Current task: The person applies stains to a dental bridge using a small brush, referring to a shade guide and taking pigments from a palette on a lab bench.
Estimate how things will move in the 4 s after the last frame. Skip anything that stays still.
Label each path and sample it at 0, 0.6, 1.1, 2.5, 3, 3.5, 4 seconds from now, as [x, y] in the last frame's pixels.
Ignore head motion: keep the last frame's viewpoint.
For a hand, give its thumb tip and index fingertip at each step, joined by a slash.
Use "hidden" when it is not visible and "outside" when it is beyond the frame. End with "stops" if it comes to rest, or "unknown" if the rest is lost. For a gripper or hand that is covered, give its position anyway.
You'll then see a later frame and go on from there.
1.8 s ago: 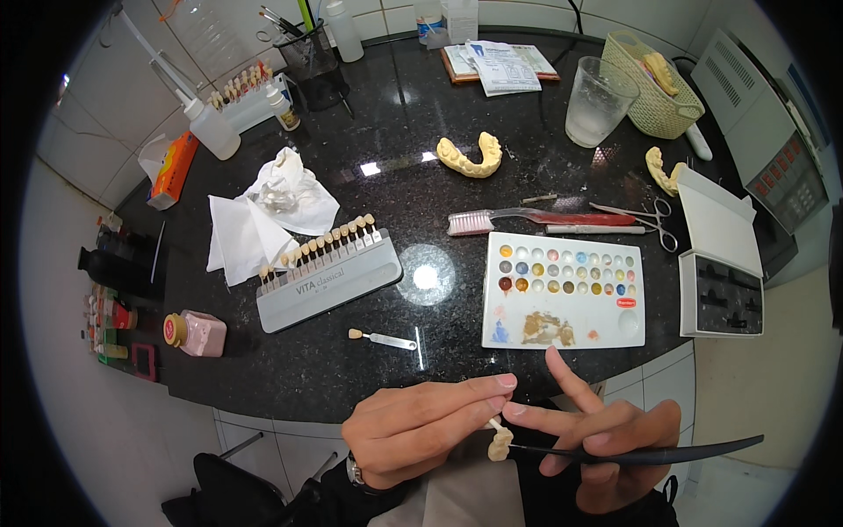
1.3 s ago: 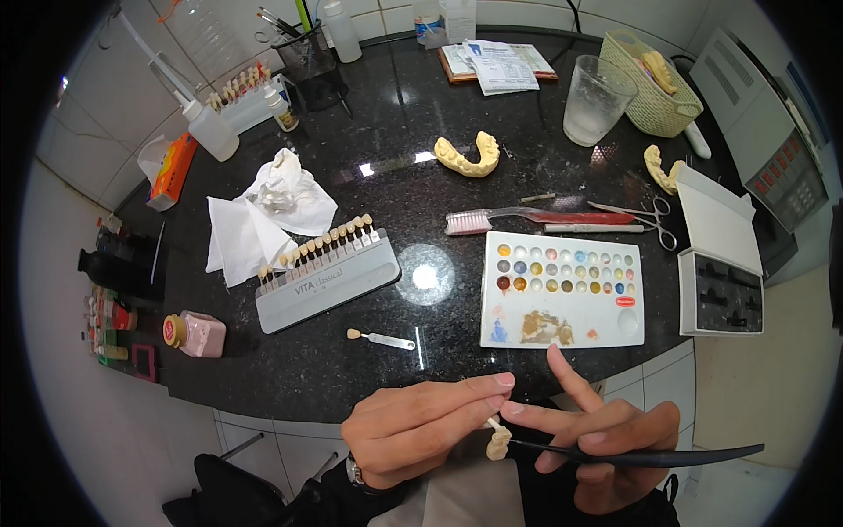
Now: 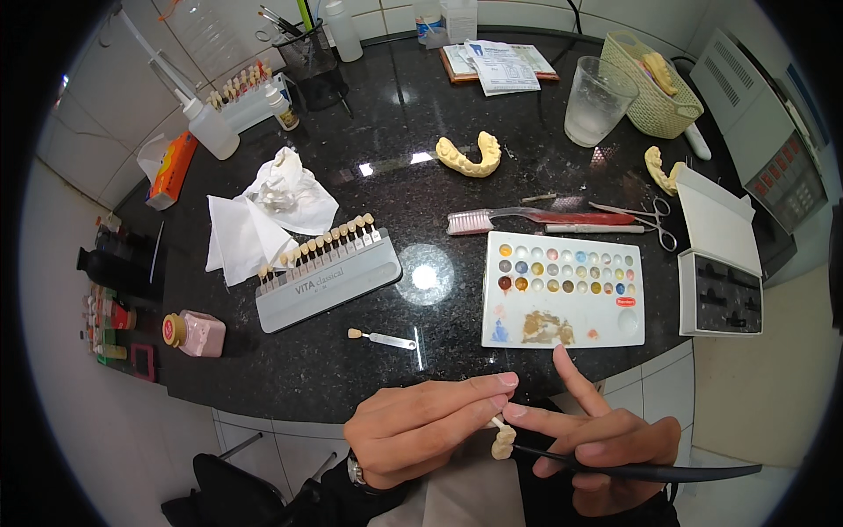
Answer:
left hand: [471, 422]/[498, 392] [470, 423]/[496, 392] [483, 410]/[494, 396] [486, 407]/[494, 396] [482, 408]/[488, 394] [488, 406]/[496, 392] [489, 407]/[493, 394]

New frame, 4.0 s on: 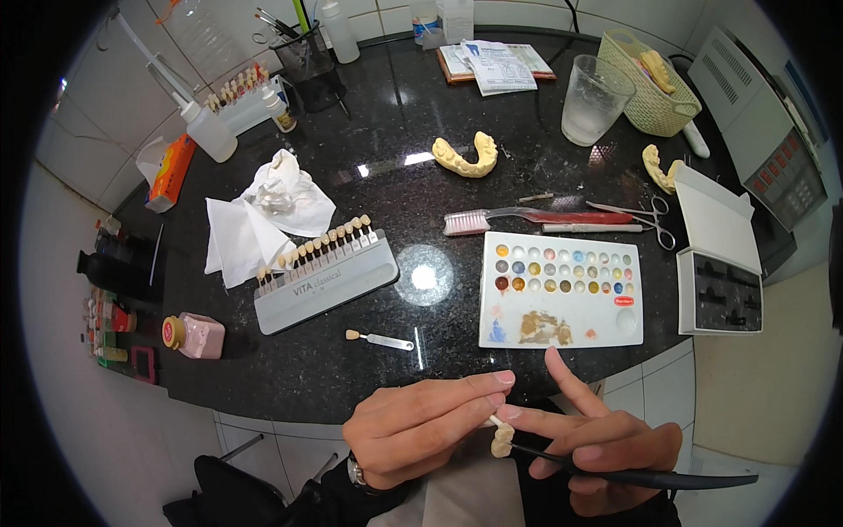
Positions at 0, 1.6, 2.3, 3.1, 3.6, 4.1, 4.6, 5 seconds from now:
ivory dental bridge on a white peg: [502, 439] [475, 423] [484, 433] stops
black-handled fine brush: [636, 477] [647, 399] [634, 443] [637, 439] [638, 434] stops
right hand: [567, 467]/[575, 441] [633, 412]/[616, 381] [607, 462]/[618, 411] [607, 454]/[616, 408] [608, 452]/[612, 405] [607, 450]/[612, 402] [599, 448]/[607, 405] [601, 444]/[608, 403]

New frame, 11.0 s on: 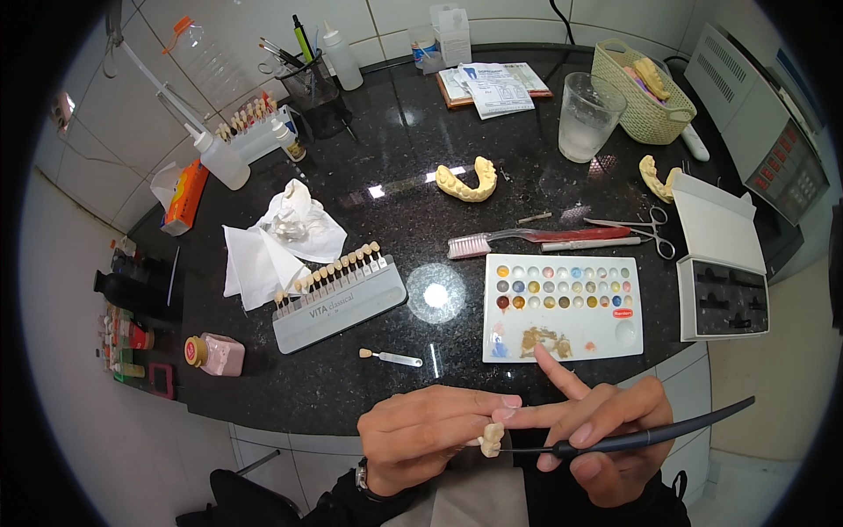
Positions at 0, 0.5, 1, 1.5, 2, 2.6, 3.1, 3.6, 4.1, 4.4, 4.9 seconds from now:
ivory dental bridge on a white peg: [491, 440] [504, 449] [511, 469] [515, 467] [514, 466] [515, 465] [500, 430] stops
black-handled fine brush: [630, 440] [633, 417] [651, 422] [652, 441] [649, 439] [649, 435] [626, 427] [622, 438] stops
left hand: [489, 430]/[497, 411] [496, 426]/[487, 418] [494, 440]/[493, 441] [496, 440]/[497, 439] [496, 441]/[495, 439] [495, 441]/[497, 436] [492, 424]/[492, 409] [485, 420]/[486, 407] [484, 418]/[484, 409] [488, 423]/[486, 409] [490, 421]/[492, 409]
right hand: [581, 459]/[595, 418] [625, 425]/[613, 406] [633, 439]/[621, 411] [623, 460]/[623, 427] [620, 464]/[620, 426] [621, 450]/[611, 427] [617, 433]/[613, 404] [600, 457]/[604, 415] [602, 455]/[605, 413] [598, 461]/[606, 416] [598, 461]/[606, 416]

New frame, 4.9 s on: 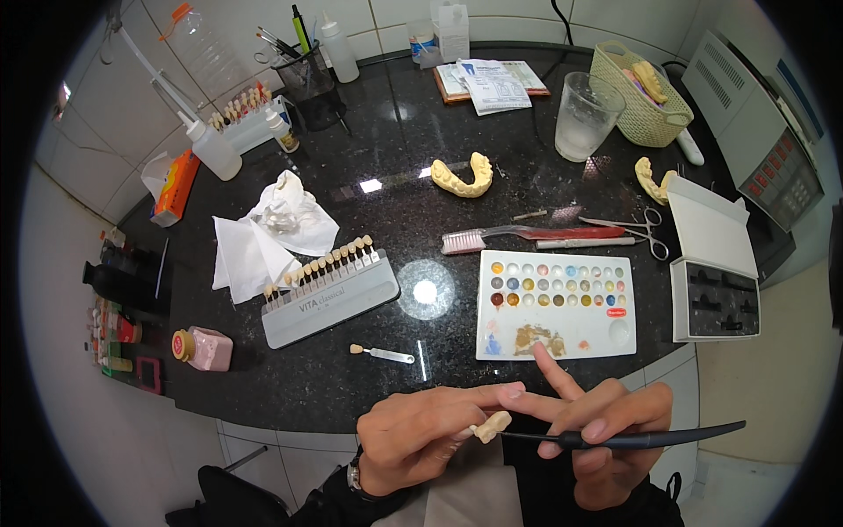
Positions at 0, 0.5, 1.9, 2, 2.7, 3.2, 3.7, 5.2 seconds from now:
right hand: [597, 460]/[604, 415] [597, 457]/[602, 416] [595, 455]/[599, 414] [595, 455]/[600, 414] [591, 457]/[602, 415] [594, 457]/[601, 414] [595, 456]/[605, 413] [569, 464]/[595, 433]

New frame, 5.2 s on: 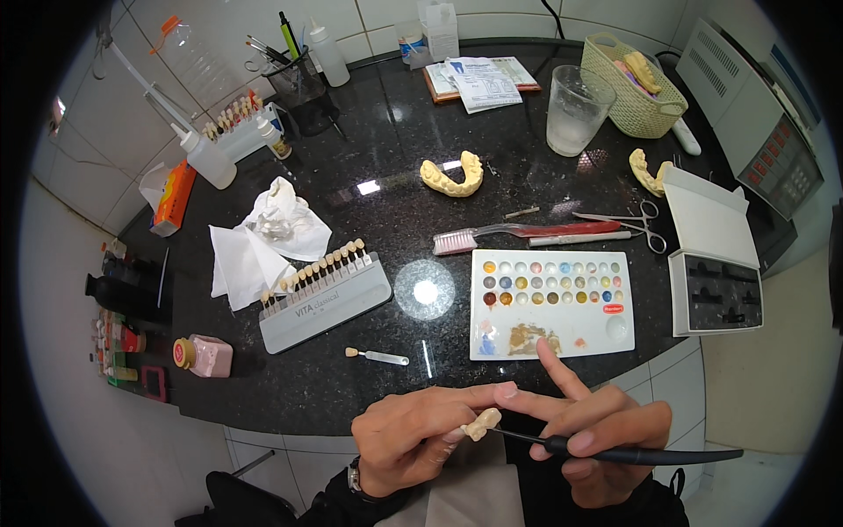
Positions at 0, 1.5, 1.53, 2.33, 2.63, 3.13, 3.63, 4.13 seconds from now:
ivory dental bridge on a white peg: [482, 423] [492, 352] [491, 352] [474, 458] [484, 475] [492, 468] stops
black-handled fine brush: [618, 455] [602, 450] [601, 450] [640, 453] [624, 466] [610, 498] stops
left hand: [470, 427]/[467, 405] [480, 387]/[499, 379] [479, 385]/[497, 381] [475, 448]/[482, 446] [490, 454]/[489, 462] [487, 447]/[494, 444] stops
right hand: [561, 466]/[587, 434] [551, 442]/[578, 425] [552, 440]/[577, 425] [624, 464]/[633, 421] [602, 481]/[609, 443] [568, 511]/[587, 483] [553, 511]/[572, 477] [563, 515]/[586, 492]

